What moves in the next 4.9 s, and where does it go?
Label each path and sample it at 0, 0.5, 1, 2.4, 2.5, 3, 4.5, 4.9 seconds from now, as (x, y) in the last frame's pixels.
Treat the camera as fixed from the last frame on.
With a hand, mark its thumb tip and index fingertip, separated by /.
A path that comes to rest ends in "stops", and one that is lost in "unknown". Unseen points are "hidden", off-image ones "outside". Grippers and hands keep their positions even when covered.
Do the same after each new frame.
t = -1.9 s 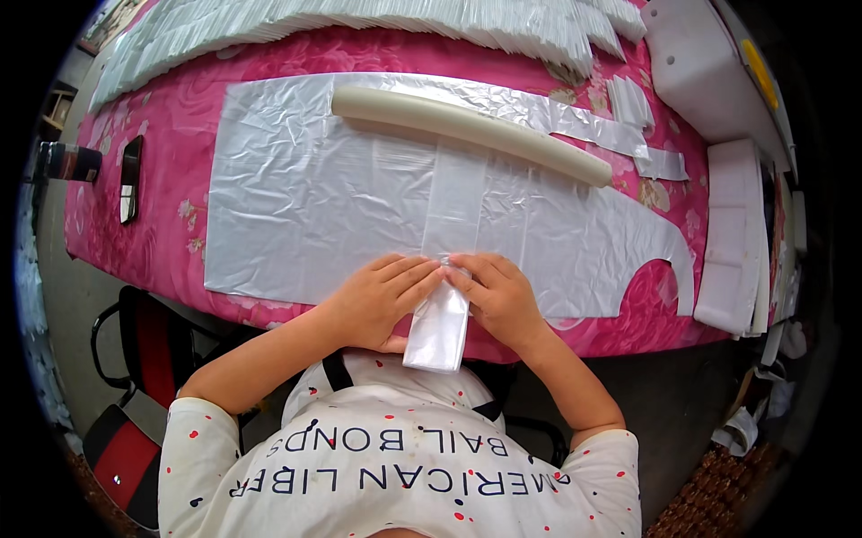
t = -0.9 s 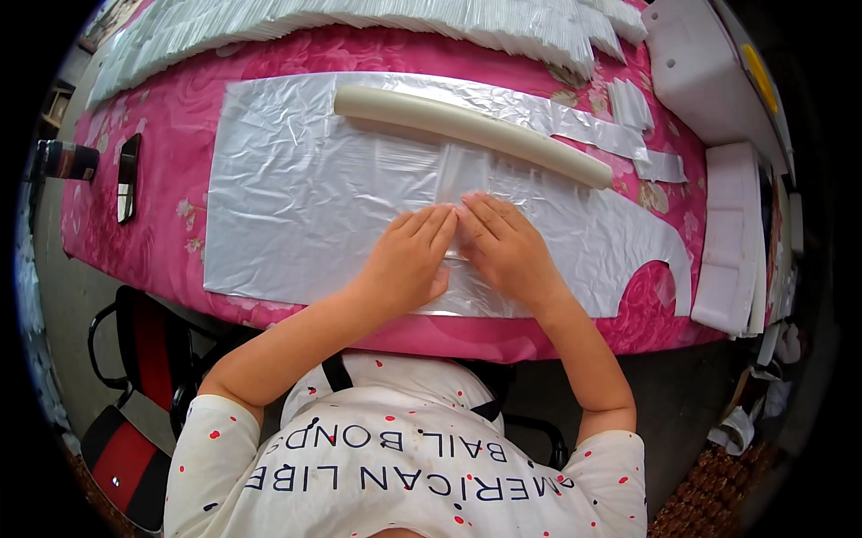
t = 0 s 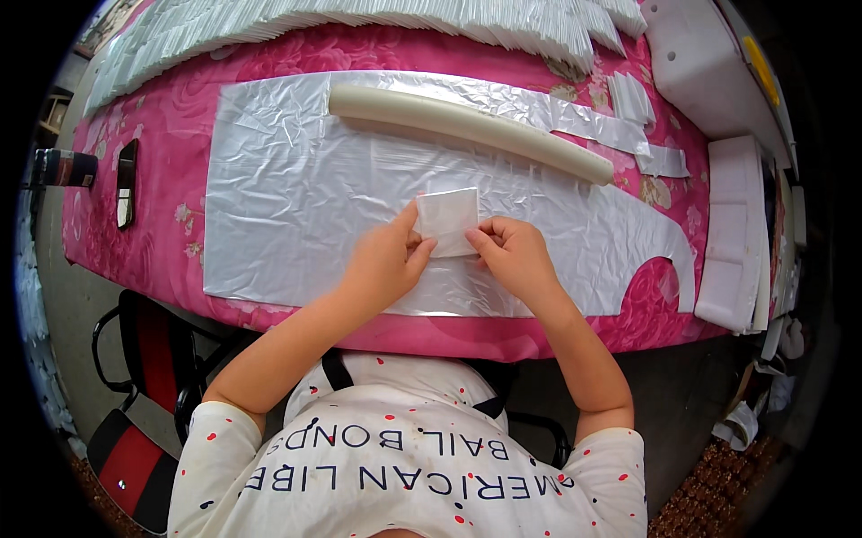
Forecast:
cream plastic pipe: (474, 125) (474, 125) (474, 125) (474, 125) (474, 125) (474, 125) (540, 251) (533, 253)
white plastic apron: (448, 223) (456, 219) (459, 218) (514, 187) (618, 109) (634, 102) hidden hidden
white plastic apron: (381, 199) (381, 199) (381, 199) (381, 199) (381, 199) (381, 199) (491, 212) (407, 208)
left hand: (431, 250)/(415, 200) (463, 258)/(459, 188) (479, 274)/(456, 184) (346, 330)/(347, 304) (353, 331)/(357, 305) (358, 316)/(366, 285) (537, 298)/(541, 262) (324, 241)/(332, 237)
right hand: (471, 234)/(469, 239) (469, 227)/(472, 240) (472, 256)/(496, 223) (524, 188)/(529, 178) (625, 116)/(625, 109) (630, 106)/(644, 93) (562, 291)/(567, 273) (496, 348)/(527, 333)

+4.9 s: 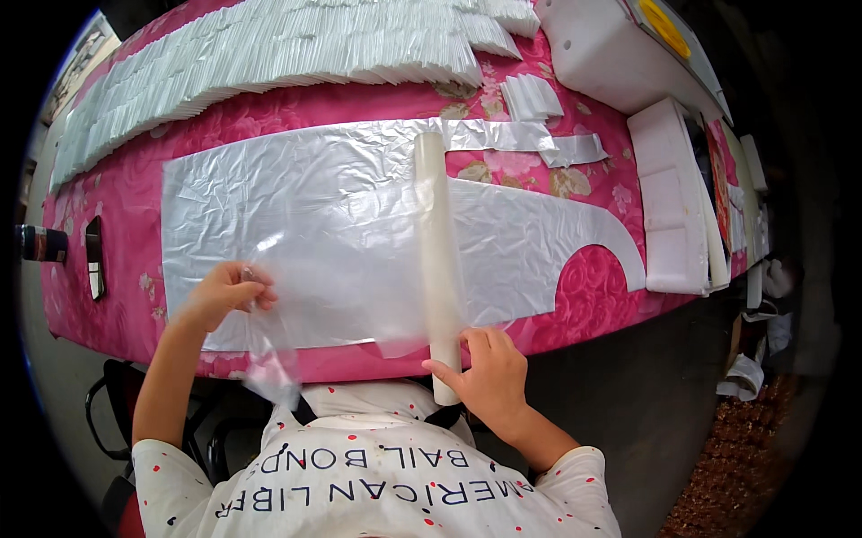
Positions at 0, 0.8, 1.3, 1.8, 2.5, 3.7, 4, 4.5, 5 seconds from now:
cream plastic pipe: (439, 269) (443, 268) (437, 265) (436, 266) (436, 266) (431, 259) (370, 261) (231, 279) (185, 277)
white plastic apron: (337, 249) (328, 241) (328, 237) (327, 235) (335, 212) (314, 235) (301, 241) (232, 259) (195, 256)
left hand: (264, 289)/(271, 284) (425, 281)/(429, 232) (419, 275)/(413, 228) (417, 276)/(412, 229) (421, 271)/(416, 224) (369, 141)/(398, 153) (270, 182)/(297, 178) (193, 348)/(201, 330) (228, 379)/(200, 349)
right hand: (429, 363)/(458, 345) (430, 371)/(464, 360) (428, 329)/(455, 326) (505, 118)/(497, 111) (238, 178)/(229, 159) (448, 293)/(441, 249) (341, 323)/(323, 274) (250, 278)/(232, 241) (165, 267)/(174, 209)

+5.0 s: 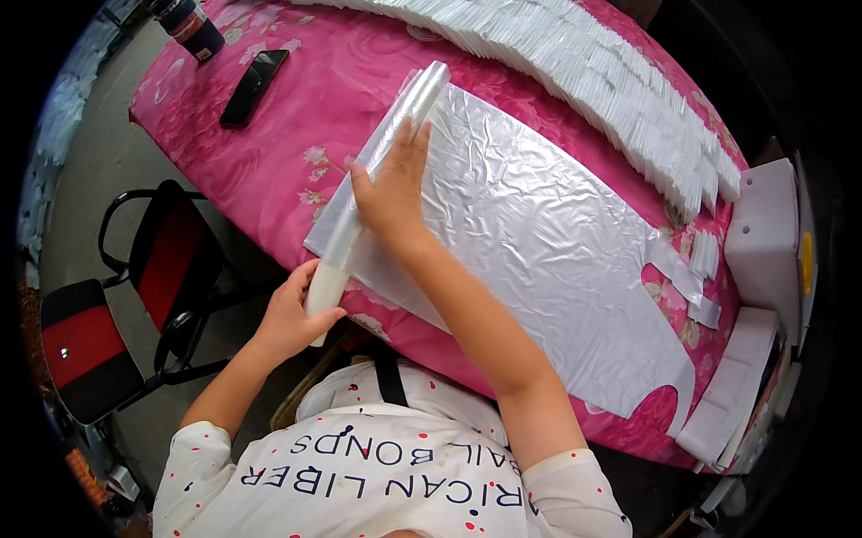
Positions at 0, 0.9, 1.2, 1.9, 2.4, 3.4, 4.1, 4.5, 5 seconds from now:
cream plastic pipe: (366, 188) (509, 247) (462, 311) (455, 328) (454, 360) (535, 319) (566, 332) (581, 252) (597, 225)
white plastic apron: (374, 172) (531, 229) (503, 291) (506, 305) (581, 306) (551, 277) (547, 283) (534, 294) (537, 310)
left hand: (343, 314)/(324, 263) (449, 326)/(447, 303) (412, 358)/(410, 364) (406, 369)/(401, 373) (384, 375)/(385, 347) (476, 410)/(513, 367) (476, 399)/(518, 363) (475, 391)/(510, 383) (463, 392)/(498, 386)
right hand: (352, 163)/(404, 119) (499, 235)/(514, 215) (593, 239)/(591, 229) (599, 262)/(594, 264) (666, 280)/(662, 279) (569, 314)/(591, 277) (574, 351)/(583, 323) (581, 269)/(588, 239) (535, 352)/(528, 319)

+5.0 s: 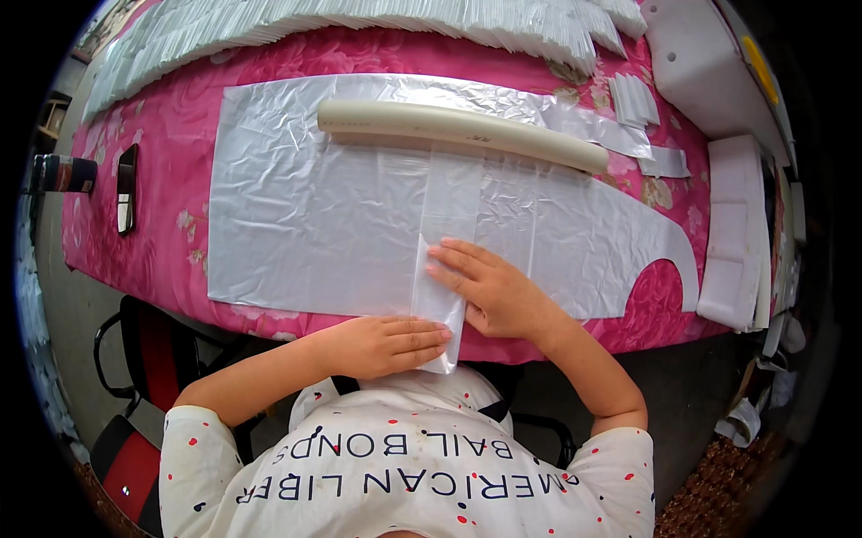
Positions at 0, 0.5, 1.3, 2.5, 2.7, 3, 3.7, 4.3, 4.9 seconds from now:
white plastic apron: (446, 249) (448, 256) (454, 208) (461, 245) (454, 268) (457, 252) (460, 221) (461, 225) hidden
left hand: (410, 366)/(441, 346) (429, 338)/(438, 251) (446, 288)/(450, 229) (436, 296)/(445, 278) (427, 310)/(450, 281) (425, 282)/(441, 242) (478, 268)/(464, 188) (477, 276)/(445, 188) (306, 349)/(318, 345)
right hand: (468, 293)/(436, 264) (470, 283)/(459, 261) (466, 234)/(481, 204) (483, 260)/(465, 238) (477, 288)/(461, 270) (477, 270)/(470, 257) (471, 223)/(476, 243) (489, 254)/(501, 241) (291, 346)/(280, 302)

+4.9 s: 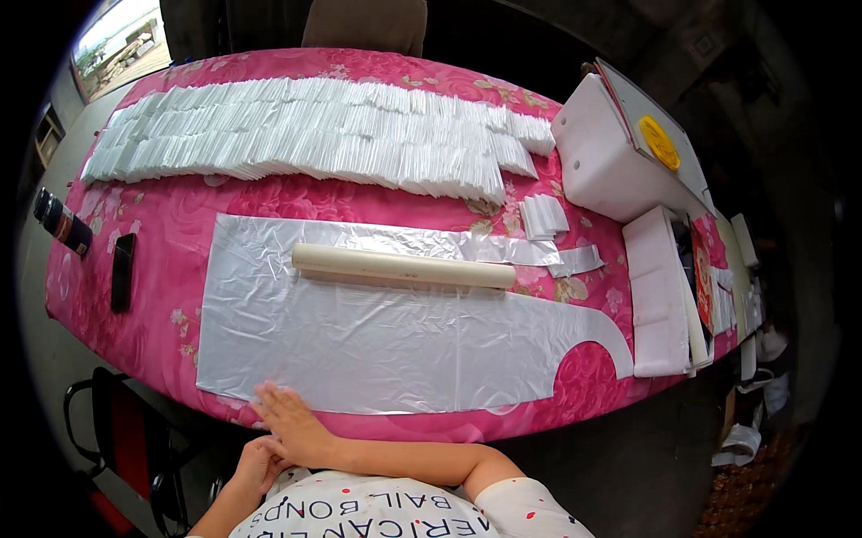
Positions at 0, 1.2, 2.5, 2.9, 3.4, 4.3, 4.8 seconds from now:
small stack of folded white aprons: (543, 217) (535, 218) (432, 337) (432, 353) (432, 369) (586, 121) (562, 122)
left hand: (278, 442)/(289, 439) (523, 201)/(523, 216) (400, 363)/(390, 304) (426, 383)/(418, 325) (421, 389)/(420, 358) (423, 397)/(416, 334) (415, 399)/(413, 342)
right hand: (267, 436)/(257, 399) (545, 213)/(548, 211) (444, 370)/(465, 304) (415, 386)/(475, 320) (440, 390)/(443, 347) (585, 135)/(591, 145) (570, 129)/(573, 132)

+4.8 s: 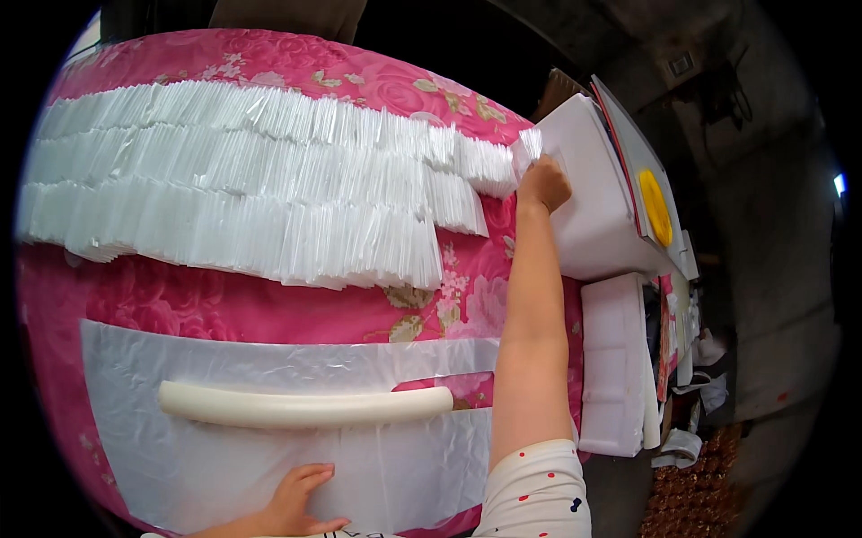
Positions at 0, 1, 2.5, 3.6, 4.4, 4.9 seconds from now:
cream plastic pipe: (304, 410) (304, 410) (368, 483) (380, 483) (383, 497) (383, 497)
small stack of folded white aprons: (528, 152) (515, 169) hidden hidden hidden hidden
white plastic apron: (296, 437) (296, 437) (297, 416) (264, 436) (260, 436) (257, 444)
left hand: (344, 521)/(330, 472) (342, 513)/(336, 473) (390, 524)/(385, 482) (168, 461)/(163, 440) (353, 473)/(351, 435) (356, 474)/(352, 436)
right hand: (537, 163)/(540, 167) (501, 171)/(531, 178) (551, 414)/(557, 403) outside (378, 410)/(371, 412) (589, 327)/(583, 303)

